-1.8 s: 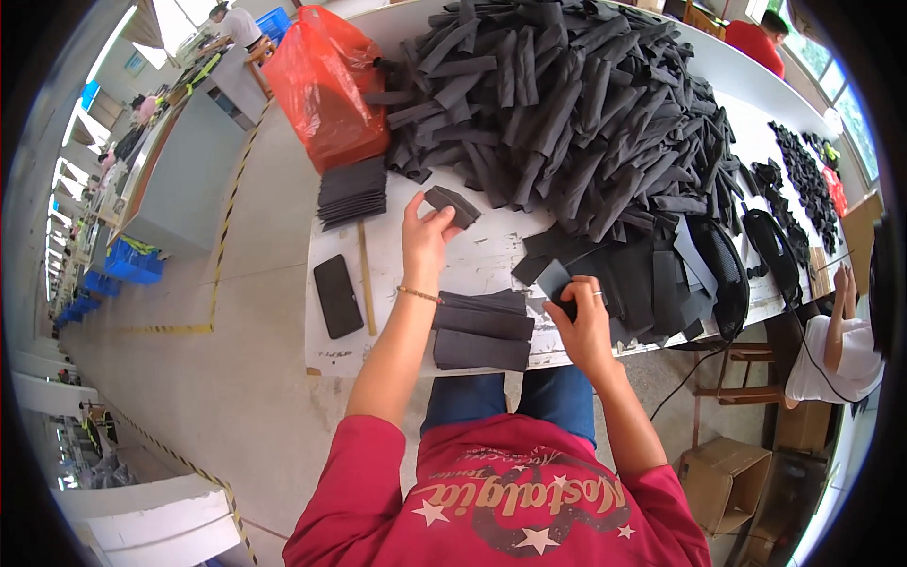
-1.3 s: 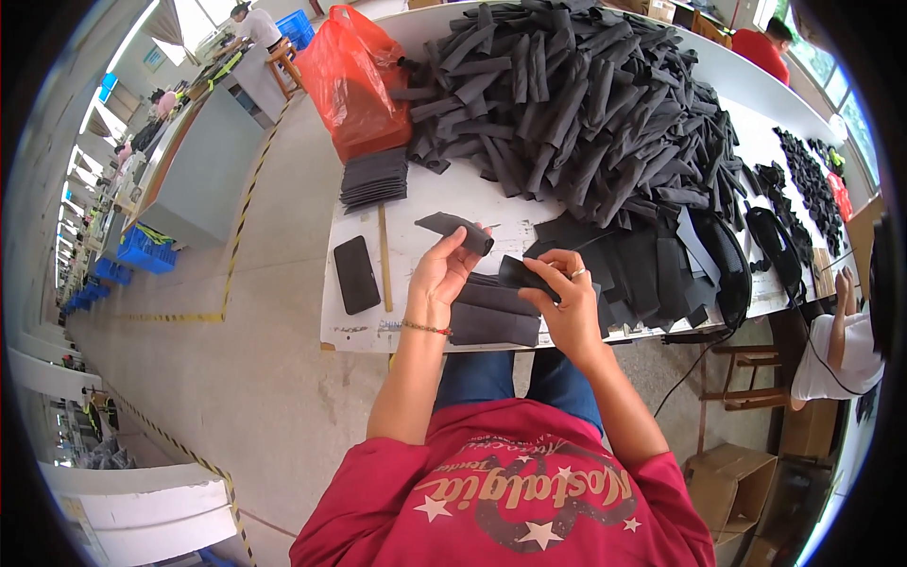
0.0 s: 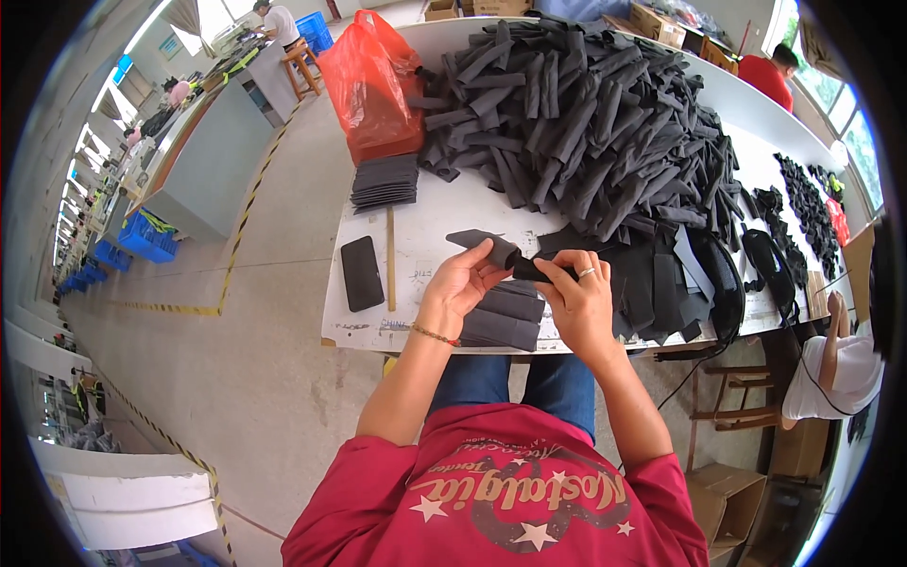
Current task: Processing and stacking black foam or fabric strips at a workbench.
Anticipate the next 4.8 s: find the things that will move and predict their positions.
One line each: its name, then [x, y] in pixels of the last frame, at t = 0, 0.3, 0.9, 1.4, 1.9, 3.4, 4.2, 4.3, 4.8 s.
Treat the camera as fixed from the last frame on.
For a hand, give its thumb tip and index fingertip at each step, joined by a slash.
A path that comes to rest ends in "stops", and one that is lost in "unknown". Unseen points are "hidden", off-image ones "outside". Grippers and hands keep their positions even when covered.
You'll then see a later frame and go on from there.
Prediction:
gray fabric sleeve: [483, 248] [486, 249] [448, 243] [451, 254] [452, 257] [466, 265] [465, 266] [478, 275] [483, 280]
black insert strip: [536, 271] [535, 268] [516, 278] [508, 288] [510, 286] hidden hidden hidden hidden
left hand: [487, 241]/[500, 243] [492, 244]/[504, 245] [504, 244]/[514, 235] [495, 254]/[516, 254] [490, 255]/[515, 254] [481, 257]/[505, 247] [464, 247]/[492, 227] [447, 250]/[461, 239] [443, 251]/[452, 244]
right hand: [543, 288]/[543, 263] [545, 284]/[545, 259] [510, 293]/[530, 257] [506, 299]/[510, 283] [524, 312]/[528, 294] [523, 302]/[524, 297] [515, 280]/[522, 283] [521, 284]/[530, 284] [528, 290]/[535, 290]

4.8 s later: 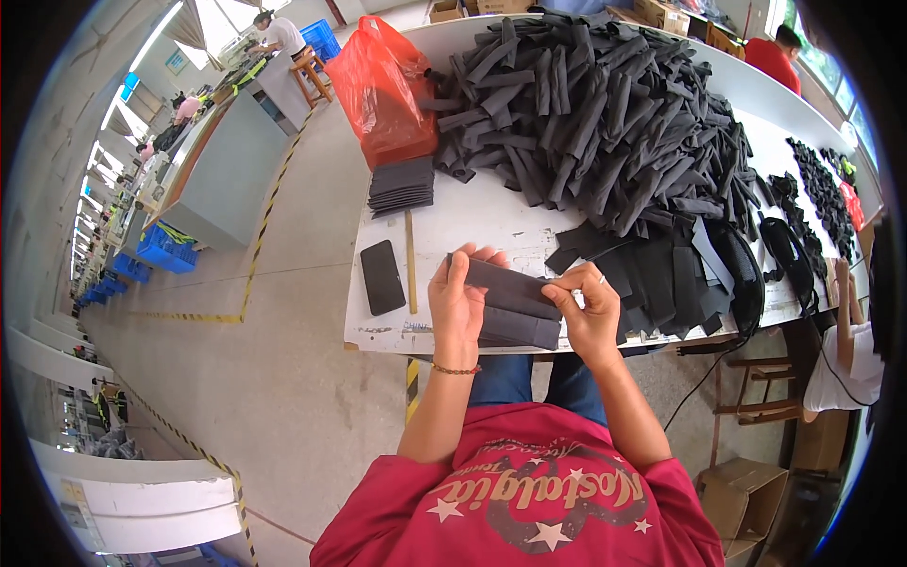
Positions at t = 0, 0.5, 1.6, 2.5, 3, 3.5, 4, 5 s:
gray fabric sleeve: [503, 281] [508, 284] [522, 293] stops
gray fabric sleeve: hidden hidden hidden [508, 179] [502, 208] [520, 248] [507, 253] [486, 258]
black insert strip: hidden hidden hidden [592, 300] [608, 277] [539, 295] [552, 288] [538, 291]
left hand: [463, 253]/[471, 245] [458, 254]/[466, 245] [469, 267]/[467, 264] [510, 180]/[499, 183] [503, 208]/[510, 205] [517, 247]/[528, 241] [510, 242]/[517, 240] [530, 255]/[549, 252]
right hand: [548, 289]/[555, 289] [540, 299]/[543, 298] [564, 292]/[564, 292] [587, 324]/[600, 315] [611, 284]/[614, 269] [549, 310]/[556, 296] [565, 303]/[563, 282] [536, 307]/[541, 287]

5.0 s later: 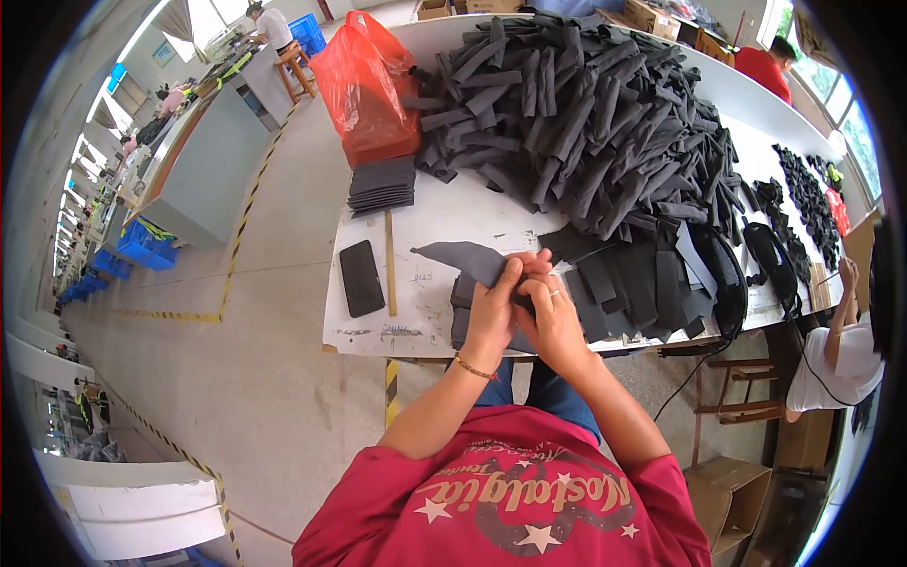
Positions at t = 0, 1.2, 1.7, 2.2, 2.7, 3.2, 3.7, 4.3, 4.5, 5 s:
gray fabric sleeve: [469, 261] [472, 270] [472, 276] [471, 270] [487, 277] [485, 290] [490, 275] [507, 288] [508, 290] [509, 299]
left hand: [514, 259]/[533, 256] [484, 254]/[504, 245] [487, 260]/[509, 252] [478, 254]/[503, 244] [460, 255]/[479, 242] [443, 262]/[456, 261] [436, 258]/[450, 256] [486, 280]/[492, 283] [473, 275]/[476, 277] [470, 278]/[479, 284]
right hand: [519, 311]/[525, 291] [532, 304]/[532, 295] [524, 303]/[524, 297] [512, 299]/[519, 293] [533, 281]/[539, 282] [534, 306]/[537, 301] [534, 309]/[538, 303] [541, 303]/[527, 304] [540, 309]/[529, 308] [542, 312]/[533, 312]

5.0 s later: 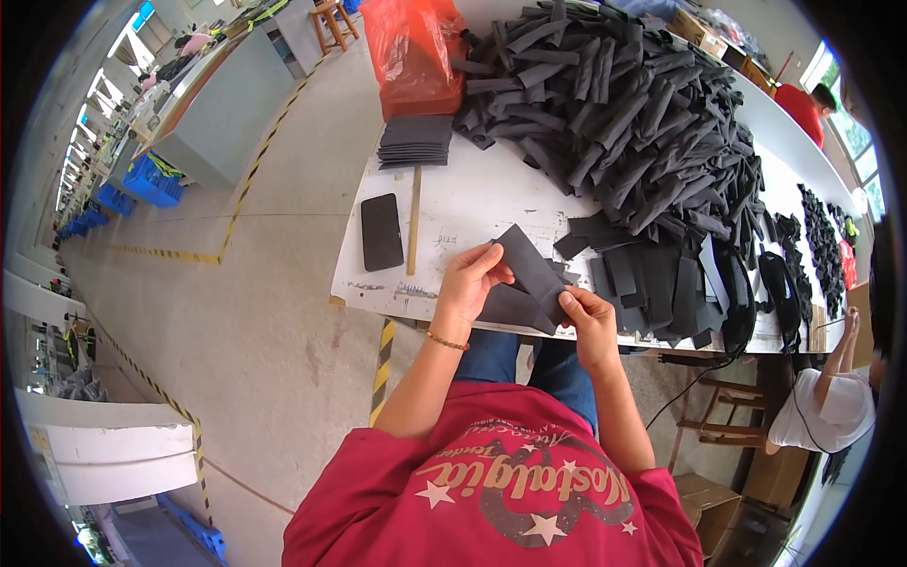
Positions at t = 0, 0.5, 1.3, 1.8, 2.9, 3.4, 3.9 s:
gray fabric sleeve: [536, 275] [549, 312] [552, 315] [548, 299] [514, 307] [523, 308] [523, 308]
left hand: [499, 247]/[507, 255] [530, 269]/[533, 268] [536, 287]/[540, 296] [536, 288]/[538, 294] [491, 289]/[491, 279] [506, 203]/[503, 199] [543, 165]/[535, 171]
right hand: [565, 293]/[555, 293] [564, 271]/[556, 277] [569, 272]/[560, 275] [574, 262]/[566, 262] [561, 310]/[563, 321] [615, 282]/[621, 282] [601, 285]/[606, 281]

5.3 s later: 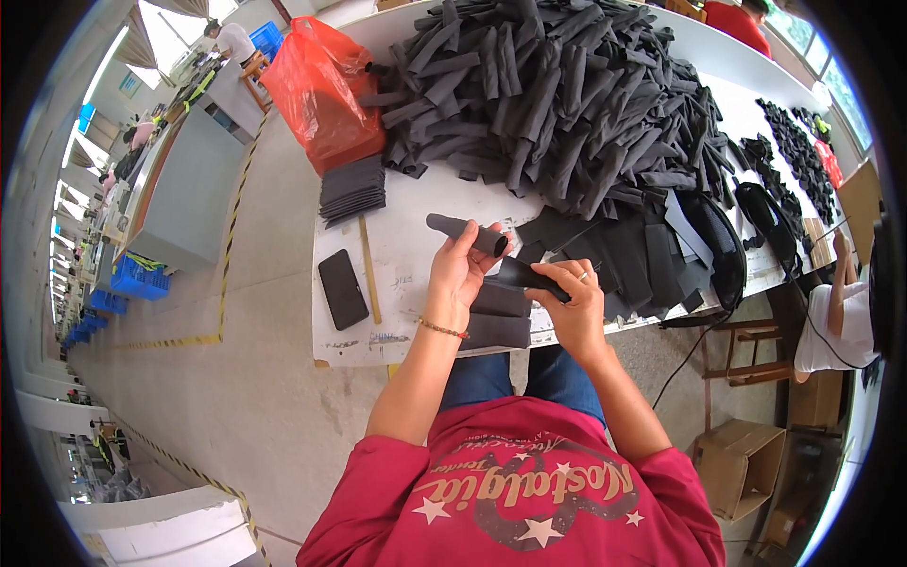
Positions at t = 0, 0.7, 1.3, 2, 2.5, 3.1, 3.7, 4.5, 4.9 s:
gray fabric sleeve: [468, 234] [473, 235] [430, 240] [465, 252] [467, 258] [465, 261] [460, 267] [474, 258] [465, 257]
black insert strip: [533, 278] [538, 259] [503, 276] hidden hidden hidden hidden hidden hidden
left hand: [471, 220]/[478, 224] [501, 241]/[489, 220] [468, 235]/[493, 233] [467, 233]/[490, 225] [478, 242]/[501, 233] [451, 240]/[468, 220] [421, 251]/[425, 244] [412, 243]/[435, 239] [458, 243]/[478, 235]
right hand: [534, 294]/[539, 266] [535, 271]/[539, 243] [511, 301]/[518, 280] [524, 289]/[530, 282] [520, 290]/[524, 281] [511, 269]/[518, 271] [506, 277]/[513, 272] [516, 270]/[520, 282] [514, 267]/[515, 261]

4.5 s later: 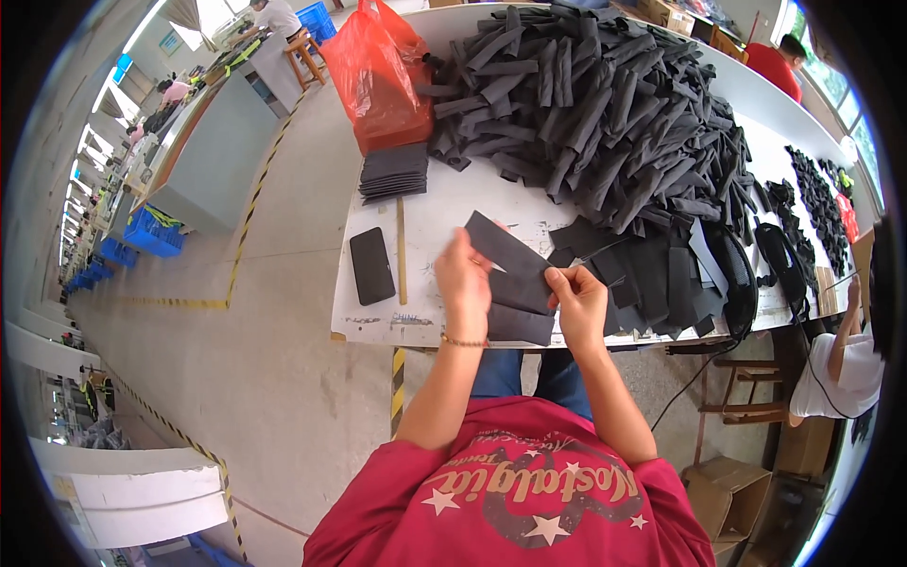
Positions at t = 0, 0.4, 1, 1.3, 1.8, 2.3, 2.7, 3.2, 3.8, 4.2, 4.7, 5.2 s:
gray fabric sleeve: [512, 252] [504, 250] [519, 251] [505, 263] [557, 316] [547, 328] [538, 323] [548, 320] [556, 306] [544, 312] [544, 301] [510, 285]
left hand: [454, 229]/[476, 229] [501, 235]/[518, 231] [457, 233]/[475, 234] [484, 240]/[482, 242] [543, 279]/[541, 271] [530, 283]/[538, 284] [528, 266]/[533, 277] [534, 303]/[537, 305] [542, 301]/[548, 304] [540, 299]/[538, 303] [547, 283]/[539, 285] [499, 259]/[510, 243]
right hand: [550, 269]/[551, 282] [550, 266]/[550, 261] [544, 291]/[555, 262] [554, 306]/[539, 283] [568, 280]/[563, 281] [555, 292]/[552, 295] [555, 288]/[553, 294] [557, 288]/[551, 291] [573, 277]/[569, 282] [566, 284]/[568, 264] [573, 291]/[575, 293] [553, 295]/[558, 286]

